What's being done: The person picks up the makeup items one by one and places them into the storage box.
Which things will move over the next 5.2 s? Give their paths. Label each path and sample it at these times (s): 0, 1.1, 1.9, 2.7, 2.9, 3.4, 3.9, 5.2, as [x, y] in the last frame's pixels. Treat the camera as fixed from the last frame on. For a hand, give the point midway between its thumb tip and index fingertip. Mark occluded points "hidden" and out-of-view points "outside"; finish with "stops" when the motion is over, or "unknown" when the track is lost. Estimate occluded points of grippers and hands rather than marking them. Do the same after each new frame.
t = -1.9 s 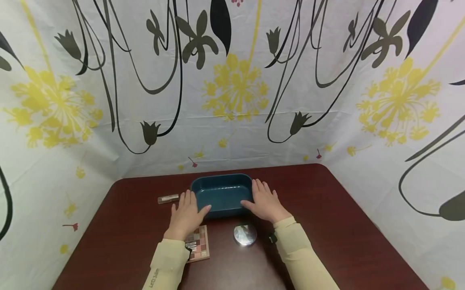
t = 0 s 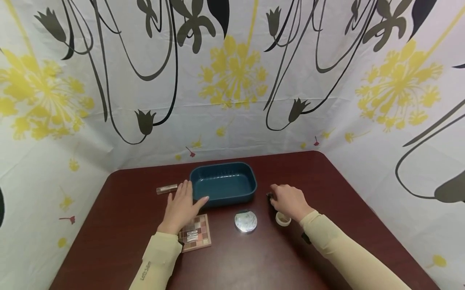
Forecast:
small black cosmetic bottle: [271, 199] [271, 199] [271, 188] [252, 173] [247, 171] [238, 173] [230, 181] [220, 186]
right hand: [275, 194] [275, 198] [277, 186] [259, 172] [253, 173] [242, 174] [234, 180] [228, 191]

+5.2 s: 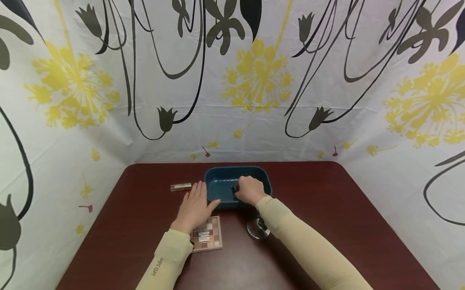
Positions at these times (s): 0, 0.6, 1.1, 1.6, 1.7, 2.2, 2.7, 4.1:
small black cosmetic bottle: [236, 188] [230, 188] [225, 187] [219, 186] [217, 186] [215, 185] [212, 186] [212, 189]
right hand: [244, 194] [236, 191] [231, 190] [224, 189] [222, 188] [219, 187] [216, 187] [222, 181]

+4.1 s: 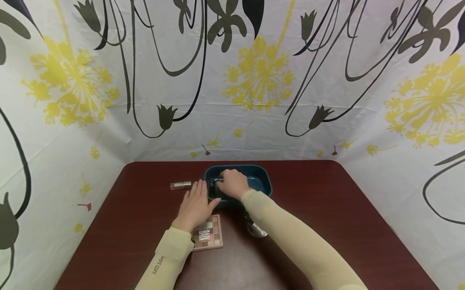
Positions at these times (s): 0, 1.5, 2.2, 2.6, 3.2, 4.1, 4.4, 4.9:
right hand: [223, 180] [227, 183] [232, 188] [235, 193] [241, 204] [251, 219] [252, 222] [254, 225]

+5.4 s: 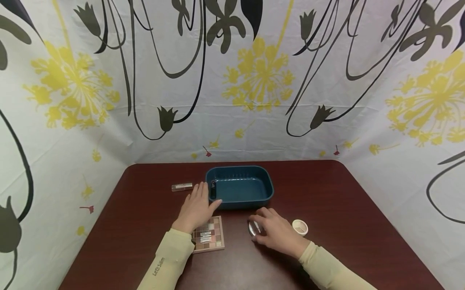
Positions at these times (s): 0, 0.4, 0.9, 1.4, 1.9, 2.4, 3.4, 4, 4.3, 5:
round compact mirror: [256, 227] [257, 227] [255, 227] [254, 225] [254, 220] [253, 209] [247, 189] stops
right hand: [255, 228] [255, 228] [254, 227] [252, 226] [252, 221] [251, 211] [245, 190] stops

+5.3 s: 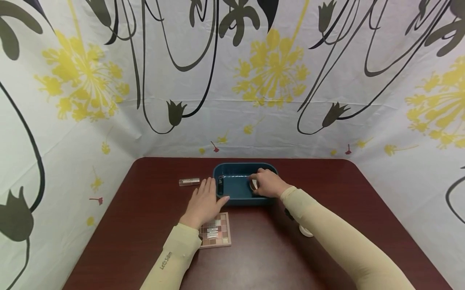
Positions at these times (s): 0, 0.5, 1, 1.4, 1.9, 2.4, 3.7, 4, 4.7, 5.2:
right hand: [254, 186] [257, 186] [258, 184] [257, 183] [257, 184] [257, 183] [267, 184] [273, 189] [286, 203] [296, 211]

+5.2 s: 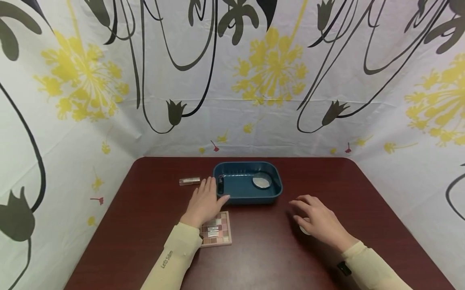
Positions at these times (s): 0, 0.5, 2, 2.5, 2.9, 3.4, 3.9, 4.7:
small round white jar: [305, 228] [305, 228] [306, 226] [306, 220] [301, 213] [294, 199] [284, 185] [270, 181]
right hand: [296, 210] [301, 220] [304, 226] [304, 219] [299, 212] [291, 198] [282, 185] [266, 182]

